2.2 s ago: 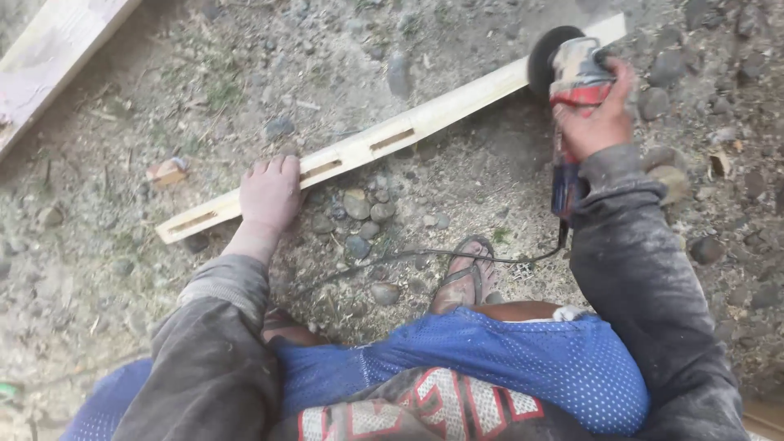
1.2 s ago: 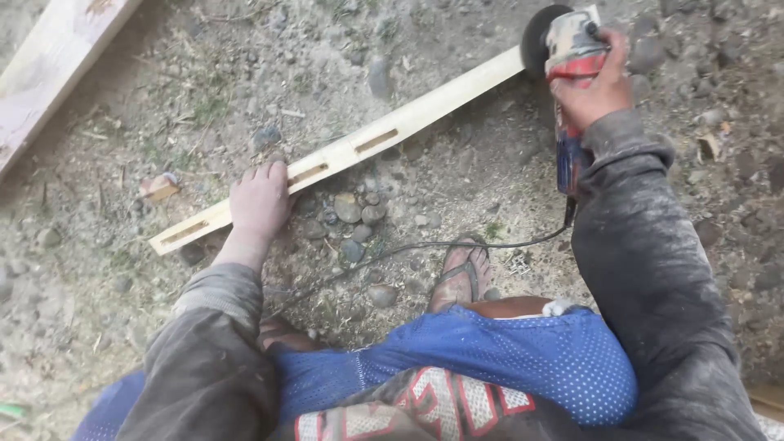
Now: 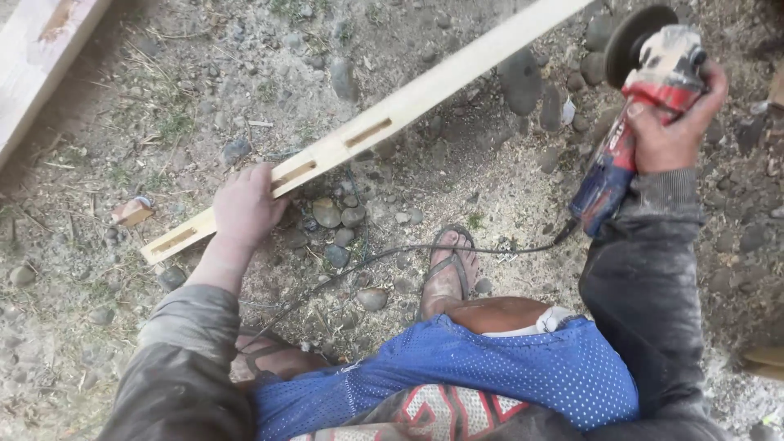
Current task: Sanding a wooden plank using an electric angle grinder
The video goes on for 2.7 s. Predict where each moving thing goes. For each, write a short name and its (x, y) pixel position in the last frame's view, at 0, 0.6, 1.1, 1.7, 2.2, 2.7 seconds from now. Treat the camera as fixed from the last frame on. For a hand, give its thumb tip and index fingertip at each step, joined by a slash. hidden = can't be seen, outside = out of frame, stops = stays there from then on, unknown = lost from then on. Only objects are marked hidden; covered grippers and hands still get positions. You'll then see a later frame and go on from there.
pale wooden plank with slots: (372, 126) (355, 140) (368, 135) (359, 134) (361, 137) (342, 146)
red and blue angle grinder: (652, 98) (409, 163) (568, 106) (455, 132) (586, 77) (405, 156)
left hand: (288, 186)/(267, 181) (279, 196)/(260, 176) (287, 187)/(267, 168) (278, 182)/(262, 165) (275, 188)/(266, 165) (266, 175)/(260, 159)
right hand: (637, 104)/(706, 59) (423, 191)/(410, 132) (544, 124)/(583, 60) (454, 162)/(463, 95) (567, 104)/(616, 35) (403, 179)/(398, 121)

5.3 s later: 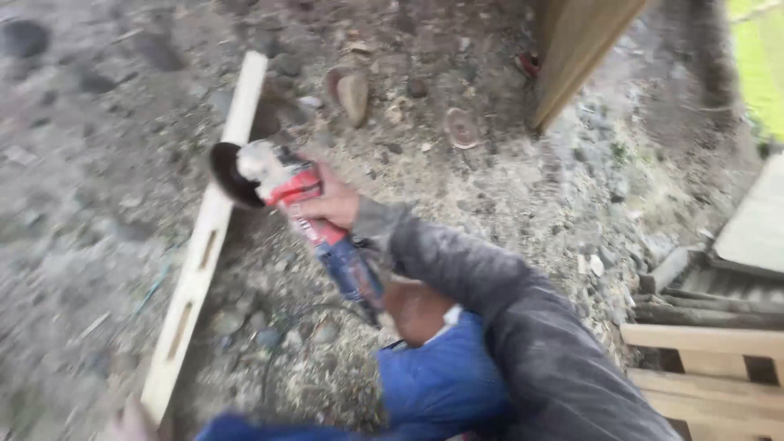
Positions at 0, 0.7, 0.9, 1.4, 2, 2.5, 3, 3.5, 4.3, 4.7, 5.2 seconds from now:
pale wooden plank with slots: (208, 239) (71, 297) (79, 295) (74, 314) (67, 308) (57, 311) (69, 328) (43, 306) outside outside outside
red and blue angle grinder: (298, 196) (136, 380) (144, 317) (135, 400) (147, 320) (134, 309) (156, 247) (162, 267) (135, 397) outside outside
left hand: (170, 426)/(140, 399) outside (141, 440)/outside (145, 440)/outside outside outside outside outside outside outside outside
right hand: (288, 214)/(290, 159) (171, 394)/(89, 363) (175, 339)/(107, 305) (167, 401)/(93, 385) (173, 337)/(107, 314) (162, 322)/(97, 289) (175, 267)/(118, 229) (189, 282)/(122, 250) (169, 394)/(89, 393) outside outside

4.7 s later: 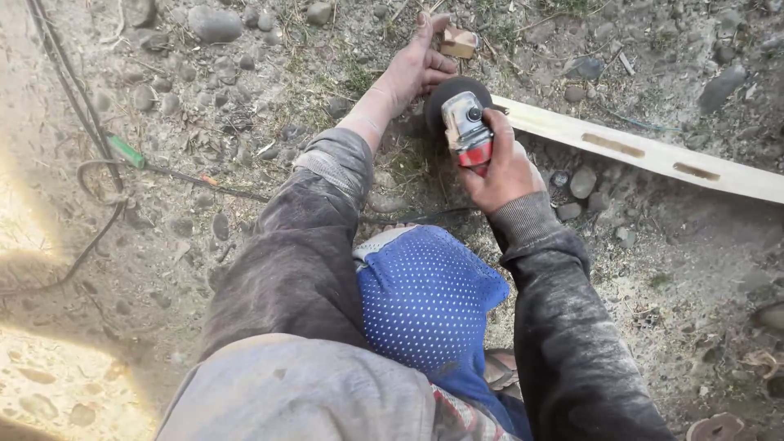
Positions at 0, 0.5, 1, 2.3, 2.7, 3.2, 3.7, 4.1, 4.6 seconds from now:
pale wooden plank with slots: (637, 152) (659, 157) (673, 157) (698, 171) (668, 169) (677, 189) (700, 170) (720, 180) (736, 189)
red and blue angle grinder: (470, 142) (481, 150) (580, 180) (734, 231) (760, 201) (506, 121) (467, 175) (561, 196) (739, 262)
left hand: (420, 21)/(448, 18) (423, 25)/(454, 23) (429, 28)/(456, 27) (444, 38)/(473, 39) (432, 42)/(458, 40) (394, 30)/(442, 26) (440, 40)/(480, 66) (459, 125)/(472, 91) (466, 119)/(476, 100)
right hand: (477, 172)/(496, 113) (485, 180)/(510, 122) (565, 206)/(613, 154) (708, 244)/outside (735, 209)/outside (514, 165)/(525, 69) (473, 201)/(481, 155) (548, 224)/(584, 183) (703, 258)/outside

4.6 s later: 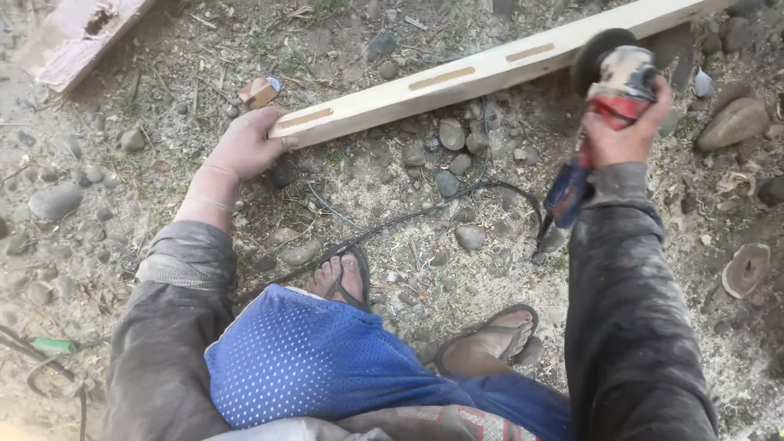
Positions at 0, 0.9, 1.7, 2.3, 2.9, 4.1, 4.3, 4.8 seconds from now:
pale wooden plank with slots: (508, 64) (470, 60) (472, 60) (467, 71) (465, 53) (357, 94) stops
red and blue angle grinder: (615, 108) (405, 142) (432, 115) (535, 95) (472, 111) (375, 134) (372, 139) (321, 175)
left hand: (286, 143)/(288, 122) (314, 166)/(295, 127) (309, 163)/(293, 126) (307, 162)/(292, 123) (301, 161)/(288, 123) (154, 112)/(199, 78) (157, 111)/(205, 80) (160, 109)/(208, 84)
right hand: (586, 123)/(652, 77) (408, 171)/(414, 112) (429, 144)/(444, 78) (513, 113)/(555, 57) (465, 141)/(486, 77) (385, 160)/(371, 97) (381, 166)/(367, 104) (342, 196)/(316, 143)

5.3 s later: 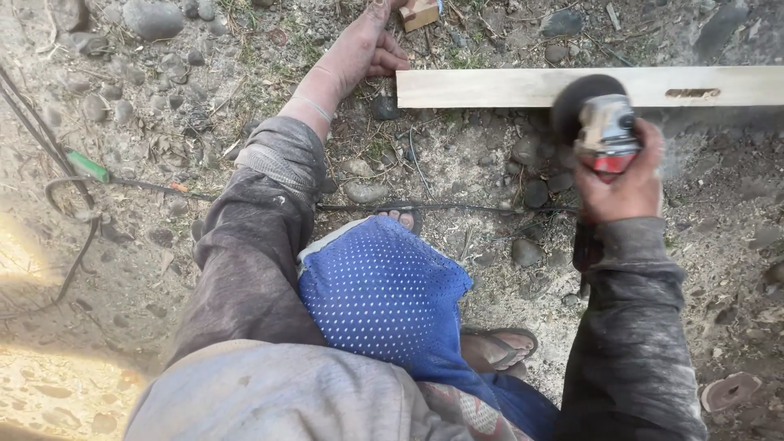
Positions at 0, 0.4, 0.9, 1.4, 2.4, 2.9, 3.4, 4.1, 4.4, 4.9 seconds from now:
pale wooden plank with slots: (631, 86) (589, 85) (589, 90) (656, 91) (664, 81) (669, 82) (639, 71) (603, 76) (603, 83) (655, 90)
red and blue angle grinder: (606, 147) (480, 139) (451, 142) (468, 134) (551, 192) (536, 154) (689, 157) (450, 181) (426, 168) (607, 178)
left hand: outside/(413, 7) outside/(408, 20) outside/(412, 6) (394, 6)/(420, 4) (432, 99)/(439, 63) (427, 96)/(439, 58) (430, 95)/(434, 58) (429, 69)/(431, 67) (424, 70)/(428, 66) (448, 104)/(449, 57)
right hand: (586, 167)/(640, 118) (485, 166)/(498, 107) (464, 169)/(467, 111) (481, 161)/(493, 97) (531, 210)/(581, 166) (532, 176)/(570, 126) (661, 165)/(739, 130) (457, 205)/(467, 157) (432, 189)/(434, 143) (579, 188)/(642, 152)

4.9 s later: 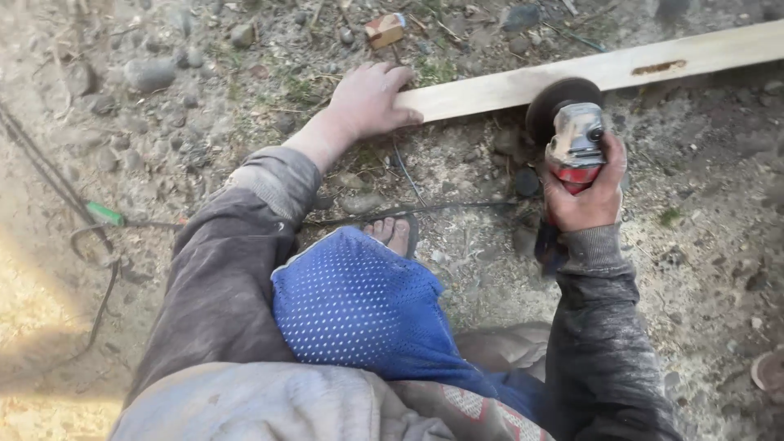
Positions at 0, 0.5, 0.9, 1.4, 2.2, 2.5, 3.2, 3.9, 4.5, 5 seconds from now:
pale wooden plank with slots: (606, 70) (619, 70) (570, 74) (546, 81) (556, 73) (589, 63) (543, 75) (544, 66) (548, 82) (581, 91)
red and blue angle grinder: (575, 162) (593, 196) (522, 165) (397, 152) (623, 121) (566, 122) (420, 142) (558, 139) (408, 159) (641, 162)
left hand: (415, 117)/(408, 75) (412, 104)/(408, 99) (377, 122)/(365, 96) (365, 119)/(368, 98) (350, 117)/(352, 97) (353, 117)/(354, 96) (359, 114)/(358, 90) (338, 119)/(342, 93) (352, 81)/(364, 84) (380, 119)/(386, 89)
right hand: (551, 175)/(601, 132) (573, 212)/(632, 170) (505, 184)/(548, 129) (409, 179)/(404, 117) (602, 137)/(661, 82) (550, 141)/(598, 88) (432, 168)/(429, 107) (536, 154)/(583, 110) (418, 187)/(418, 135) (611, 155)/(686, 137)

